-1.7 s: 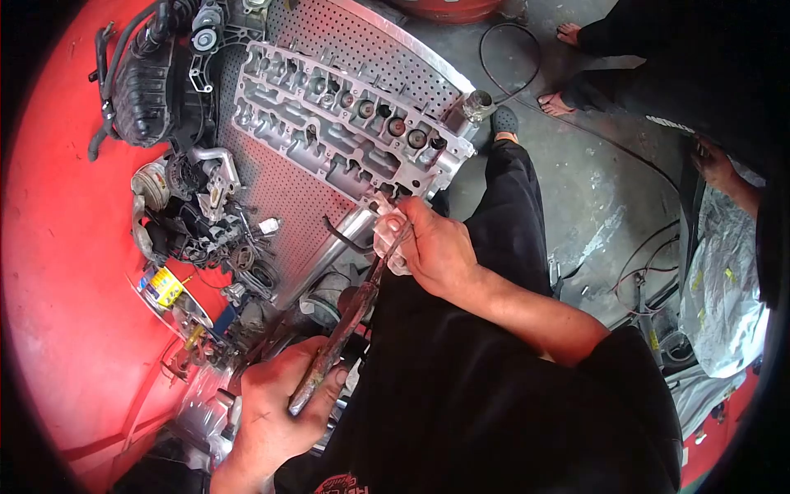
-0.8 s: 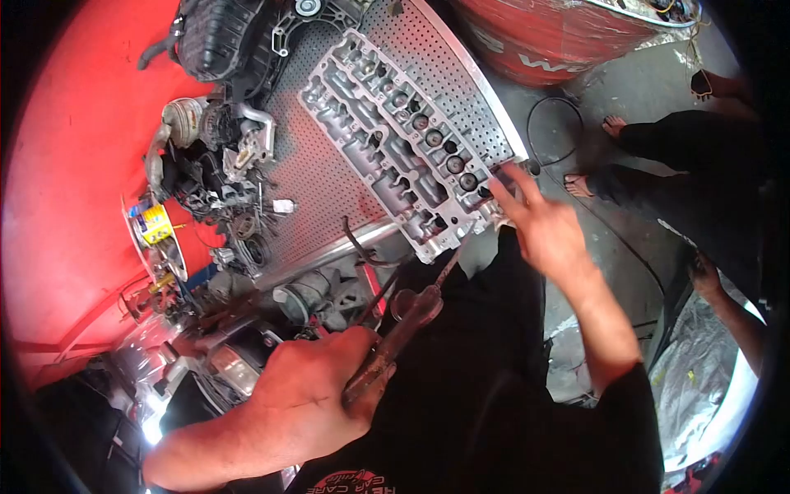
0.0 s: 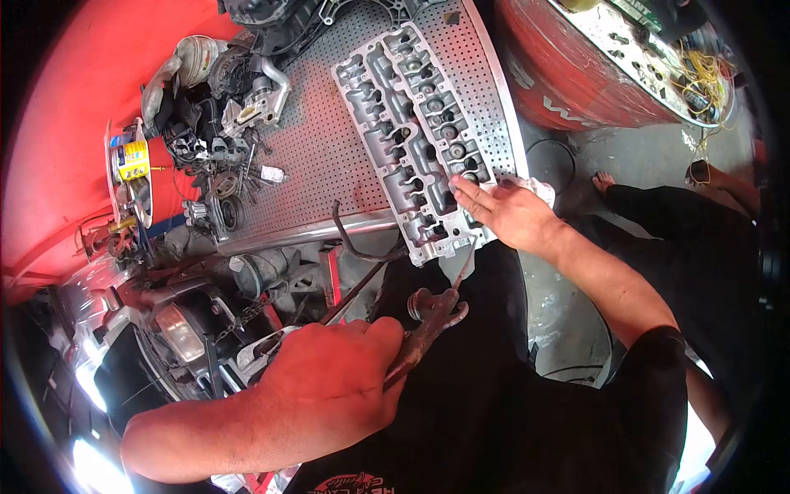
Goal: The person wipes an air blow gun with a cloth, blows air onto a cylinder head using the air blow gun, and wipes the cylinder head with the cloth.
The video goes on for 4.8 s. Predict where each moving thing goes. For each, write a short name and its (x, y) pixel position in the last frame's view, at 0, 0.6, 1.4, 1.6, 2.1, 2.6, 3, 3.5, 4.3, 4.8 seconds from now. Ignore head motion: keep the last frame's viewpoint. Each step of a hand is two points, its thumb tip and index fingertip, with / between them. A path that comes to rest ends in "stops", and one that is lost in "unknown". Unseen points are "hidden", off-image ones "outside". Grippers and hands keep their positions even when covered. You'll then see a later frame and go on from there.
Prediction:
metal air blow gun: (430, 327) (432, 325) (359, 246) (384, 277) (389, 274) (393, 271) (393, 267) (394, 265) (398, 263) (392, 258)
white cloth: (533, 190) (530, 169) (525, 202) (526, 202) (525, 200) (525, 201) (524, 201) (524, 201) (535, 188) (527, 161)
dark rubber air hose: (355, 291) (355, 287) (399, 255) hidden hidden hidden hidden hidden hidden hidden
left hand: (391, 374)/(382, 358) (393, 373)/(379, 355) (354, 291)/(338, 269) (371, 323)/(363, 298) (372, 318)/(367, 298) (374, 318)/(371, 292) (375, 317)/(372, 291) (375, 311)/(372, 288) (373, 306)/(364, 288) (365, 301)/(349, 291)
right hand: (491, 212)/(460, 193) (477, 168)/(440, 145) (480, 222)/(473, 200) (480, 222)/(474, 203) (483, 224)/(471, 203) (485, 226)/(470, 202) (483, 228)/(471, 202) (483, 225)/(470, 202) (493, 191)/(477, 165) (476, 167)/(449, 147)

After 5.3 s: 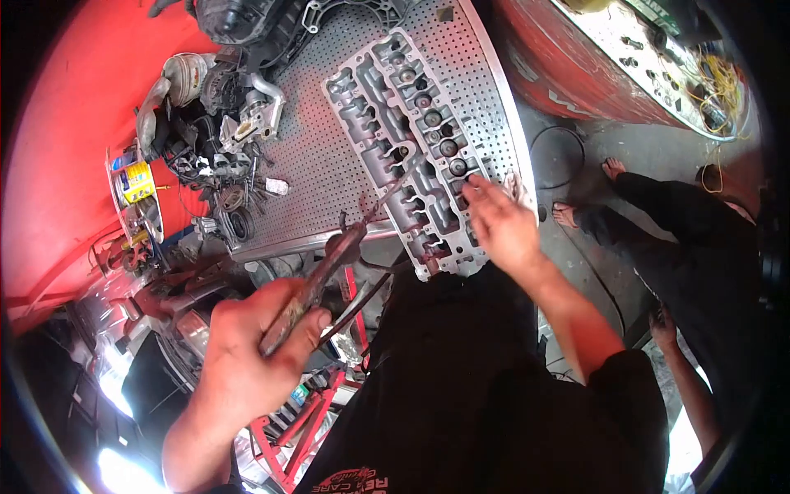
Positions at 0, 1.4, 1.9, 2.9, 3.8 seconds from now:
metal air blow gun: (325, 272) (341, 239) (288, 187) (291, 170) (286, 145)
white cloth: (521, 195) (520, 209) (513, 184) stops
dark rubber air hose: (358, 303) (370, 293) (315, 307) (301, 302) (263, 287)
left hand: (324, 328)/(313, 309) (323, 287)/(312, 275) (283, 232)/(272, 234) (288, 214)/(278, 218) (264, 185)/(259, 180)
right hand: (478, 215)/(469, 192) (481, 245)/(464, 223) (445, 189)/(429, 163) (453, 205)/(442, 180) (451, 207)/(438, 185)

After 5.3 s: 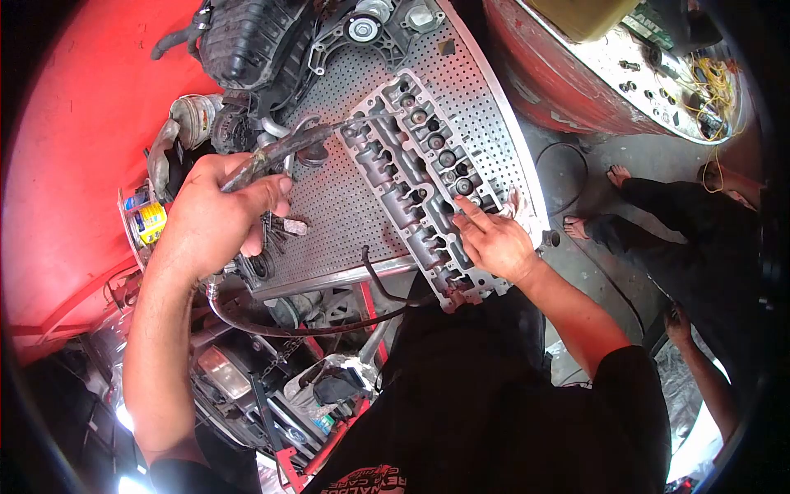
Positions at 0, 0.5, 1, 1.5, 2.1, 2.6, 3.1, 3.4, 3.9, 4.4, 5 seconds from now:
metal air blow gun: (290, 144) (260, 117) (269, 130) (281, 142) (293, 148) (287, 152) (273, 132) (264, 126) (290, 140) (284, 102) (284, 154)
white cloth: (522, 216) (522, 215) (522, 214) (523, 216) (525, 220) (525, 218) (526, 218) (524, 220) (525, 219) (524, 218) (490, 227)
dark rubber air hose: (290, 332) (271, 326) (274, 320) (275, 320) (288, 336) (290, 342) (273, 326) (267, 335) (289, 339) (268, 325) (278, 321)
left hand: (284, 182)/(278, 196) (262, 147)/(253, 166) (266, 165)/(256, 176) (272, 173)/(263, 171) (284, 189)/(279, 195) (282, 190)/(268, 211) (275, 159)/(258, 180) (271, 156)/(259, 171) (296, 176)/(284, 195) (289, 126)/(271, 150) (287, 177)/(280, 187)
right hand: (468, 241)/(460, 219) (469, 239)/(460, 219) (470, 240)/(461, 220) (468, 241)/(459, 221) (469, 244)/(460, 222) (469, 244)/(462, 224) (470, 243)/(463, 224) (469, 244)/(462, 226) (470, 242)/(463, 227) (469, 242)/(463, 226) (496, 237)/(493, 222)

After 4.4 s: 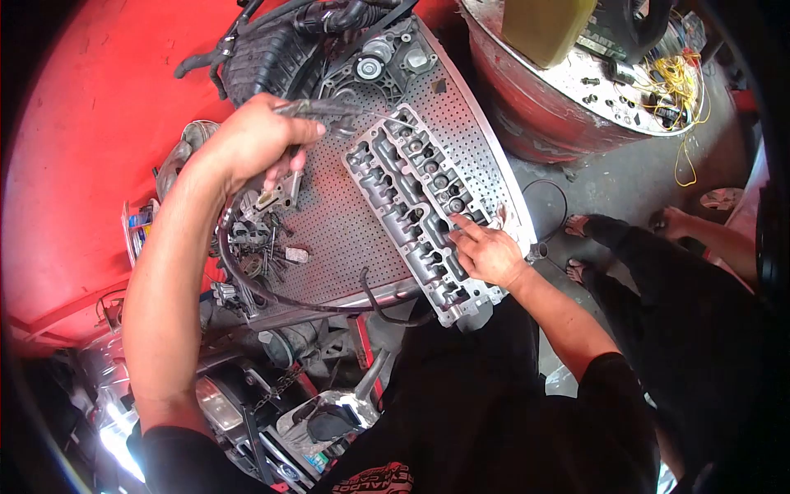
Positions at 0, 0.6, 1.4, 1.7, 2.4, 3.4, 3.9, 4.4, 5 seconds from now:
metal air blow gun: (318, 110) (305, 163) (312, 335) (344, 371) (147, 328) outside outside (394, 152) outside
white cloth: (511, 226) (481, 231) (486, 347) (377, 293) (337, 350) outside (499, 444) (538, 384) (575, 246)
dark rubber air hose: (284, 301) (286, 319) (357, 361) (318, 365) (256, 368) outside outside (415, 365) (357, 447)
left hand: (320, 130)/(304, 147) (306, 182)/(299, 192) (321, 359)/(317, 342) (346, 401)/(336, 381) (152, 332)/(155, 313) outside unknown
right hand: (463, 252)/(457, 238) (487, 240)/(483, 225) (482, 349)/(479, 336) (370, 262)/(367, 264) (337, 365)/(336, 347) outside (453, 440)/(459, 433) (498, 374)/(502, 369) (597, 250)/(587, 228)

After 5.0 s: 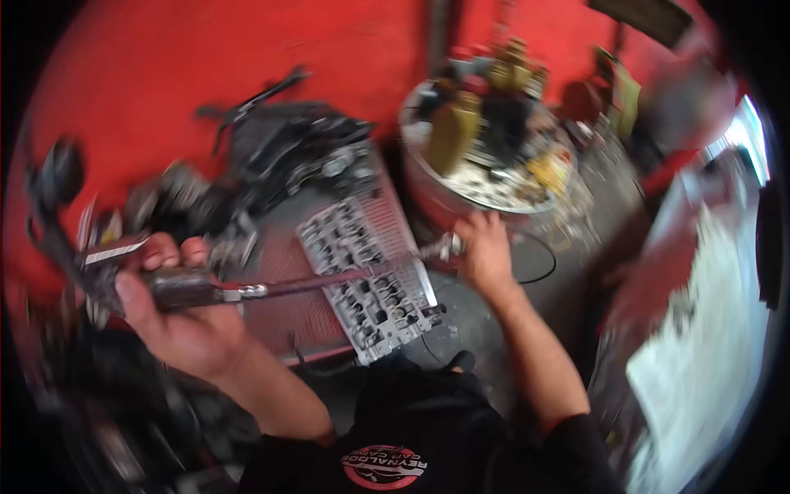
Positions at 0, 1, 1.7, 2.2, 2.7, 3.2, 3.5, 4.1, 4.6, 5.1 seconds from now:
metal air blow gun: (105, 274) (304, 378) (405, 336) (395, 299) (418, 341) (436, 373) (435, 382) (459, 397) (451, 415) (461, 422)
white cloth: (449, 246) (464, 303) (328, 273) (390, 368) (432, 376) (387, 281) (380, 297) (340, 299) (414, 302) (478, 324)
dark rubber air hose: (339, 277) (387, 396) hidden hidden hidden (448, 351) (450, 350) (461, 360) (475, 383) (486, 400)
left hand: (119, 289)/(131, 254) (327, 382)/(310, 371) (428, 335)/(410, 336) (422, 315)/(402, 312) (415, 348)/(398, 353) (460, 373)/(448, 383) (451, 380)/(448, 387) (479, 391)/(474, 396) (463, 415)/(459, 415) (468, 424)/(466, 425)
right hand: (463, 247)/(454, 234) (441, 285)/(443, 292) (300, 264)/(308, 275) (388, 334)/(382, 364) (441, 364)/(419, 369) (385, 277)/(370, 276) (378, 297)/(368, 291) (336, 298)/(335, 296) (403, 302)/(403, 301) (478, 328)/(476, 321)

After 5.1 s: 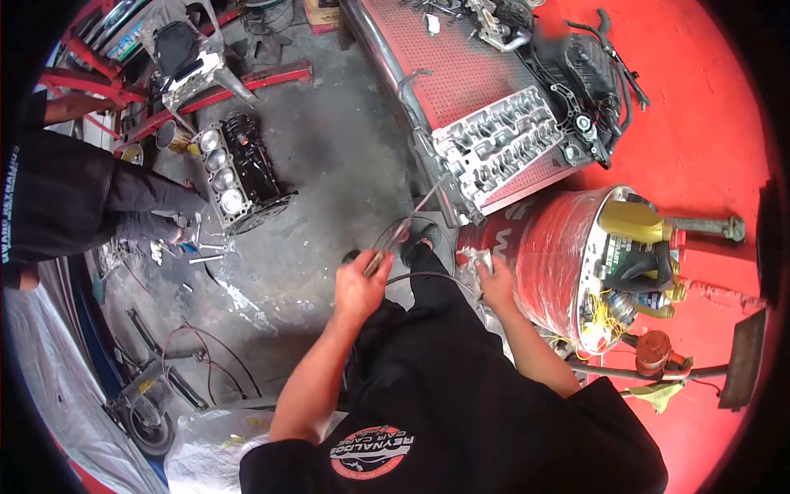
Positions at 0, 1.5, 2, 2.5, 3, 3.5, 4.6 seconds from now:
metal air blow gun: (388, 247) (375, 249) (384, 257) (394, 265) (382, 259) (362, 220) (377, 243)
white cloth: (481, 262) (406, 214) (411, 219) (413, 224) (407, 219) (386, 182) (405, 221)
dark rubber air hose: (426, 274) (404, 278) (407, 301) (423, 301) (412, 306) (377, 277) (390, 291)
left hand: (387, 256)/(380, 255) (367, 260)/(376, 263) (378, 269)/(384, 277) (389, 279)/(396, 286) (378, 272)/(385, 279) (350, 232)/(356, 237) (368, 258)/(366, 263)
right hand: (478, 262)/(482, 260) (414, 226)/(416, 211) (423, 230)/(423, 218) (424, 228)/(423, 218) (419, 224)/(416, 213) (398, 192)/(395, 178) (413, 231)/(420, 210)

